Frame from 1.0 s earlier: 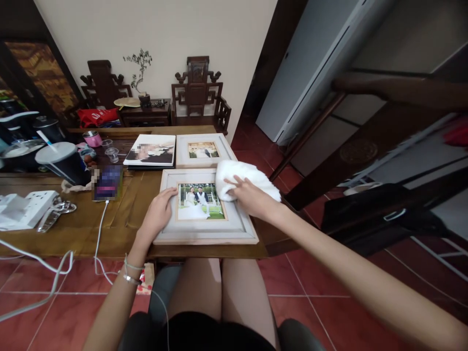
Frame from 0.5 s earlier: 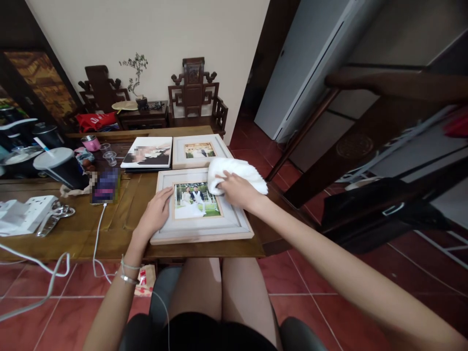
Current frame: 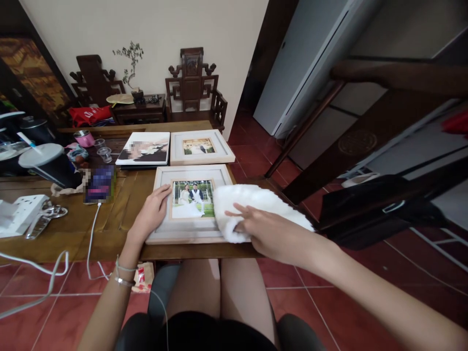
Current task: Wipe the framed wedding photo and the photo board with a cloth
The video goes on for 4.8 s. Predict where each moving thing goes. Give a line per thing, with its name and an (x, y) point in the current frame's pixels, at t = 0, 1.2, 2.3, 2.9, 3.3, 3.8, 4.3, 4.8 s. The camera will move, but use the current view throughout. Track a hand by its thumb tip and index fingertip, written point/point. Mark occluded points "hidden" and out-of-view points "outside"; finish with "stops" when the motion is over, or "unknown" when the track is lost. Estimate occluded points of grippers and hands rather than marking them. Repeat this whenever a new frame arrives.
white fluffy cloth: hidden (233, 212) (233, 216) (259, 205) (207, 162) (234, 165) (261, 213) (248, 195)

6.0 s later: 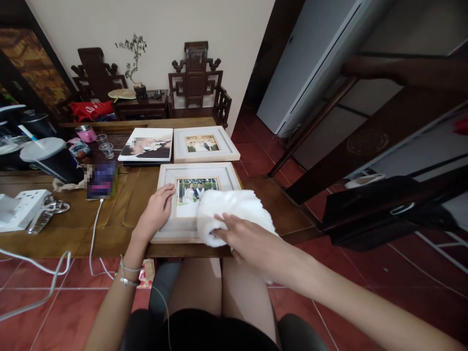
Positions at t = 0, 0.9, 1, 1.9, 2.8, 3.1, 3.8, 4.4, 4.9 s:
white fluffy cloth: (233, 214) (221, 219) (217, 213) (218, 216) (207, 215) (198, 177) (213, 194) (230, 215) (195, 210)
left hand: (172, 196)/(178, 191) (171, 196)/(178, 191) (171, 197)/(177, 189) (171, 197)/(179, 187) (171, 193)/(177, 186) (169, 190)/(171, 178) (171, 191)/(176, 185) (173, 194)/(175, 188) (163, 187)/(171, 182)
right hand: (242, 243)/(216, 240) (234, 244)/(206, 247) (227, 237)/(199, 235) (224, 244)/(197, 244) (216, 237)/(188, 242) (188, 195)/(175, 191) unknown

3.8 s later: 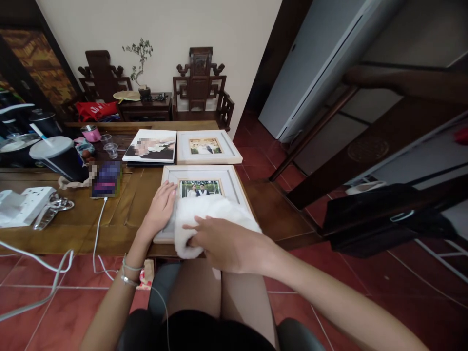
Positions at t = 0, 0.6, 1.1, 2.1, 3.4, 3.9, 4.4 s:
white fluffy cloth: (216, 196) (233, 217) (198, 211) (219, 217) (193, 165) (244, 168) (257, 186)
left hand: (175, 192)/(179, 186) (177, 195)/(178, 189) (167, 187)/(174, 183) (175, 197)/(180, 189) (177, 198)/(185, 194) stops

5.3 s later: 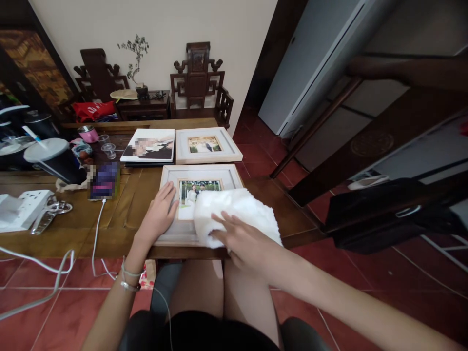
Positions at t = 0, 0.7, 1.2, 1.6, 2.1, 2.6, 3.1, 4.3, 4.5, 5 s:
white fluffy cloth: (235, 214) (241, 217) (226, 171) (245, 215) (233, 175) (241, 201) (233, 183) (232, 217) (217, 201) (214, 198)
right hand: (240, 243)/(212, 236) (242, 249)/(216, 247) (222, 190)/(207, 183) (255, 238)/(228, 243) (232, 196)/(216, 193) (251, 230)/(225, 226) (228, 208)/(213, 202) (232, 244)/(209, 246) (214, 223)/(195, 220) (213, 222)/(192, 220)

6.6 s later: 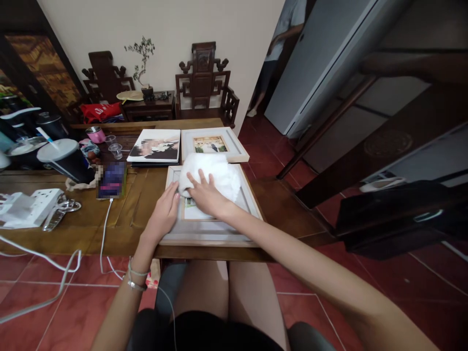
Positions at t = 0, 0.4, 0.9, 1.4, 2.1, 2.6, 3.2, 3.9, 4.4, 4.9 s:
white fluffy cloth: (210, 176) (234, 220) (229, 220) (217, 222) (257, 174) (267, 195) (281, 228) (232, 213) (207, 202) (203, 211)
right hand: (200, 198)/(188, 195) (240, 254)/(214, 255) (239, 254)/(213, 256) (221, 262)/(201, 258) (247, 190)/(230, 190) unknown

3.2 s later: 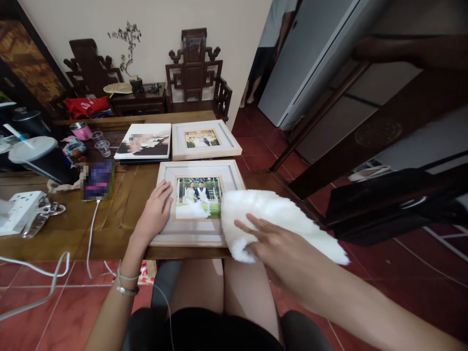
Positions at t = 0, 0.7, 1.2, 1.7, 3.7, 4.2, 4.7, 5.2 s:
white fluffy cloth: (273, 223) (223, 210) (198, 200) (195, 210) (259, 219) (235, 171) (240, 193) (246, 216)
left hand: (172, 198)/(176, 188) (172, 197)/(176, 188) (161, 189)/(167, 176) unknown
right hand: (266, 261)/(244, 258) (215, 235)/(203, 239) (178, 225)/(173, 222) (171, 240)/(166, 232) (284, 216)/(253, 217) (230, 194)/(216, 189) (244, 213)/(221, 206) (253, 248)/(225, 245)

